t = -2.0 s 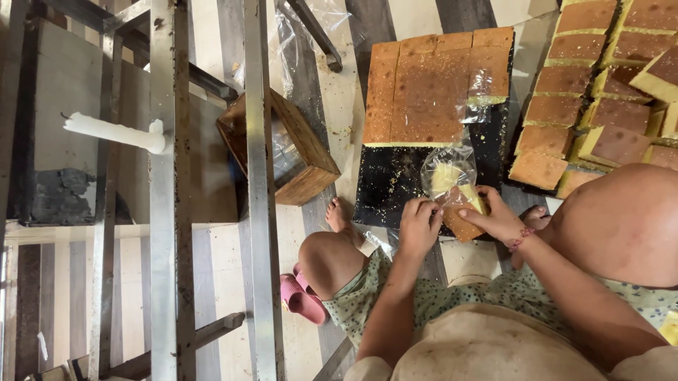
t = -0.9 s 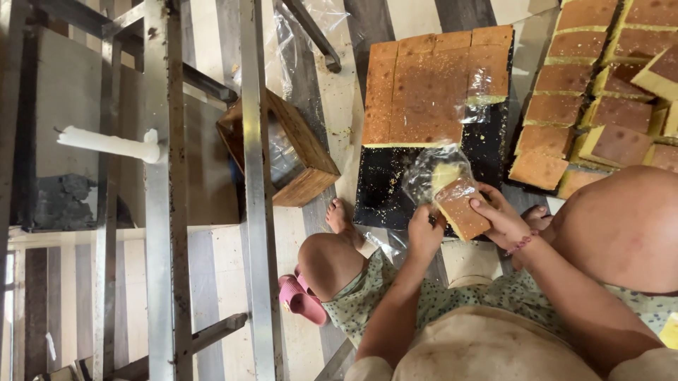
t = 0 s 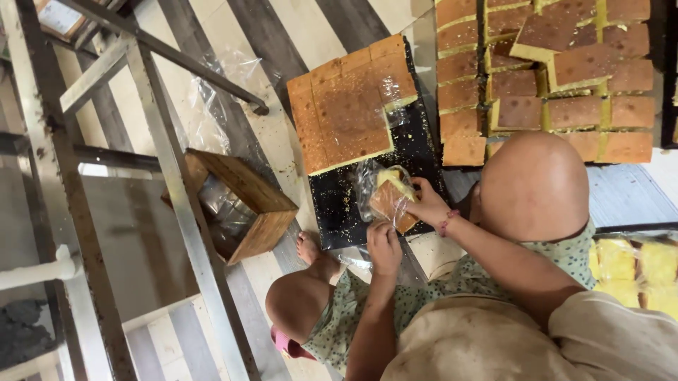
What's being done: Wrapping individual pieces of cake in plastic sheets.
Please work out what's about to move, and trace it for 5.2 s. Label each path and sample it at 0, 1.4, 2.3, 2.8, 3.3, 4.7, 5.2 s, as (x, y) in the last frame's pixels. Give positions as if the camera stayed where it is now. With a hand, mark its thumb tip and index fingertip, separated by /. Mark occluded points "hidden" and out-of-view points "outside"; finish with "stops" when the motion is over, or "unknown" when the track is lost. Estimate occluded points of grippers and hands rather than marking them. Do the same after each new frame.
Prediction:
square sponge cake piece: (394, 204) (391, 193) (453, 186) (387, 192) (430, 181) stops
clear plastic wrapper: (381, 193) (395, 198) (463, 192) (399, 197) (441, 178) stops
clear plastic wrapper: (355, 259) (355, 259) (355, 259) (355, 259) (332, 223) (411, 230) (413, 235)
left hand: (391, 229)/(389, 225) (417, 230)/(418, 225) (399, 216)/(395, 212) (379, 235)/(364, 223) (371, 221)/(355, 208) (398, 220)/(391, 208) (391, 213)/(390, 212)
right hand: (396, 202)/(411, 181) (411, 178)/(398, 181) (477, 173)/(470, 169) (420, 207)/(440, 189) (427, 204)/(445, 188) (397, 219)/(402, 215) (402, 220)/(399, 213)

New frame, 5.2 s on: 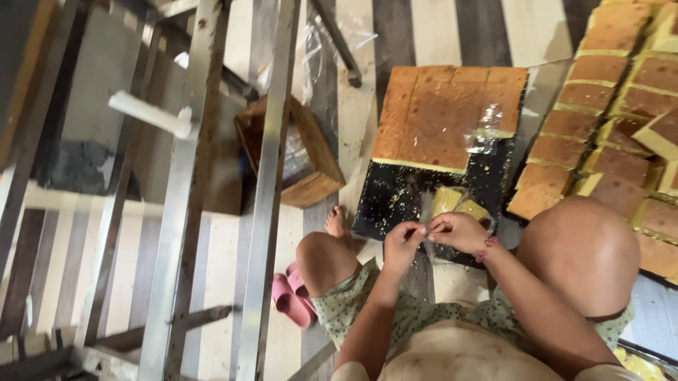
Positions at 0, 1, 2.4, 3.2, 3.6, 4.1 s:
clear plastic wrapper: (445, 249) (443, 248) (436, 262) (433, 261) (432, 258) (435, 249)
left hand: (422, 230)/(421, 229) (430, 230)/(427, 234) (416, 222)/(424, 239) (420, 224)/(432, 237) (424, 221)/(430, 240) (437, 245)/(433, 244)
right hand: (430, 237)/(429, 231) (434, 226)/(436, 226) (430, 233)/(433, 235) (424, 225)/(434, 232) (430, 220)/(440, 226) (435, 218)/(441, 215)

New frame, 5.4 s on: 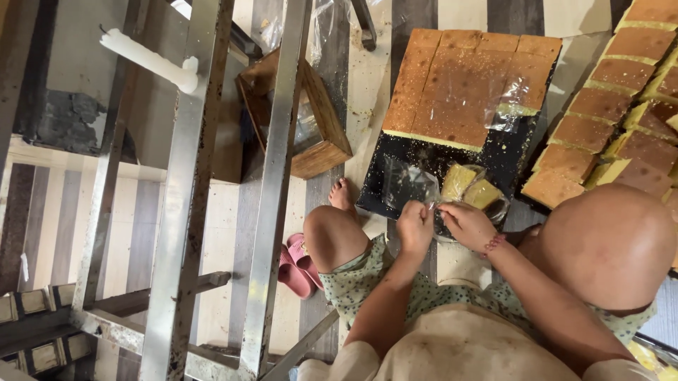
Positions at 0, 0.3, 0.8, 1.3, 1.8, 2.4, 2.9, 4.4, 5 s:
square sponge cake piece: (470, 137) (470, 137) (470, 137) (470, 137) (470, 137) (455, 122) (447, 133) (448, 250) (460, 241)
clear plastic wrapper: (413, 188) (436, 214) (450, 195) (434, 210) (421, 207) (425, 208) (420, 209) (408, 199) (415, 188)
left hand: (430, 206)/(422, 216) (477, 248)/(464, 247) (468, 247)/(461, 245) (425, 215)/(420, 217) (428, 220)/(418, 224) (420, 222)/(411, 225) (415, 223)/(407, 226) (427, 215)/(422, 212) (433, 221)/(435, 213)
right hand: (443, 215)/(438, 208) (448, 207)/(440, 194) (459, 195)/(456, 186) (449, 241)/(435, 231) (464, 176)/(464, 173) (442, 163)/(456, 137) (438, 175)/(451, 138) (454, 254)/(451, 194) (458, 243)/(463, 189)

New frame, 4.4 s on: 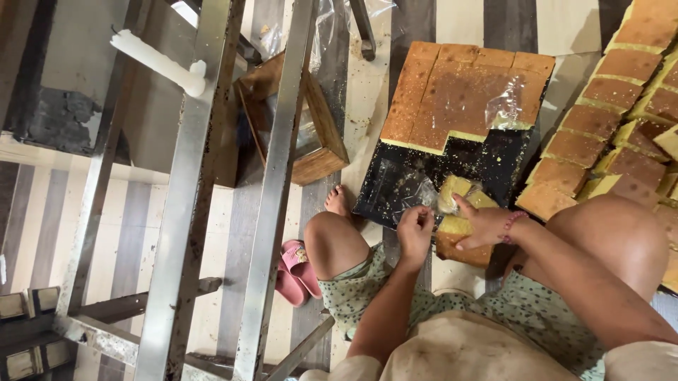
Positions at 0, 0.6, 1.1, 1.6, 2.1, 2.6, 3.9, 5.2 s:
square sponge cake piece: (463, 240) (472, 233) (465, 213) (467, 195) (469, 195) (479, 188) (478, 179) (483, 167)
clear plastic wrapper: (413, 196) (420, 185) (421, 179) (433, 173) (435, 162) (447, 127) (438, 129) (467, 130)
left hand: (432, 212)/(427, 209) (438, 218)/(440, 210) (435, 217)/(432, 212) (438, 212)/(436, 208) (440, 210)/(437, 205) (444, 198)/(439, 192) (448, 195)/(444, 191) (474, 209)/(473, 203)
right hand: (460, 251)/(456, 191) (464, 240)/(467, 186) (457, 219)/(465, 187) (465, 196)/(489, 163) (477, 189)/(490, 162) (492, 178)/(479, 161) (470, 193)/(479, 158) (493, 181)/(503, 139)

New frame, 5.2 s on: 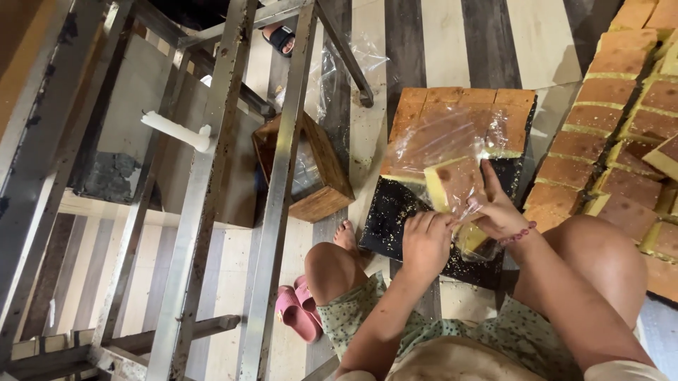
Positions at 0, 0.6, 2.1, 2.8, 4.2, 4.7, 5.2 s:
square sponge cake piece: (454, 186) (459, 183) (456, 180) (458, 192) (438, 217) (440, 221) (440, 226)
clear plastic wrapper: (443, 153) (452, 147) (454, 154) (449, 186) (435, 214) (436, 215) (425, 215)
left hand: (453, 226)/(450, 220) (441, 219)/(436, 215) (448, 233)/(453, 219) (485, 263)/(485, 255) (406, 226)/(399, 200) (405, 198)/(406, 199) (379, 184)/(382, 186)
right hand: (471, 199)/(480, 161) (470, 200)/(478, 166) (462, 204)/(467, 175) (463, 208)/(476, 168) (436, 240)/(471, 176) (453, 233)/(456, 177) (448, 240)/(468, 179)

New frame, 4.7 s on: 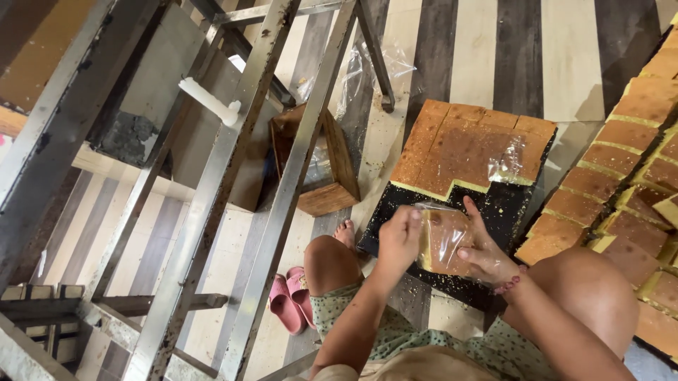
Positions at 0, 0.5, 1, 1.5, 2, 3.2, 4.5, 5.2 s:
square sponge cake piece: (447, 240) (445, 245) (459, 228) (488, 204) (475, 208) (464, 212) (430, 249) (437, 252)
clear plastic wrapper: (445, 233) (433, 233) (448, 220) (489, 191) (477, 194) (471, 220) (430, 250) (436, 255)
left hand: (417, 213)/(417, 215) (393, 197)/(395, 200) (417, 206)/(413, 203) (485, 270)/(486, 253) (468, 243)/(458, 235) (477, 282)/(478, 275) (418, 257)/(416, 256) (422, 272)/(419, 268)
right hand: (461, 252)/(464, 200) (452, 259)/(475, 203) (460, 242)/(495, 200) (521, 208)/(487, 198) (469, 243)/(482, 214) (465, 217)/(480, 200) (441, 224)/(444, 219) (479, 184)/(491, 184)

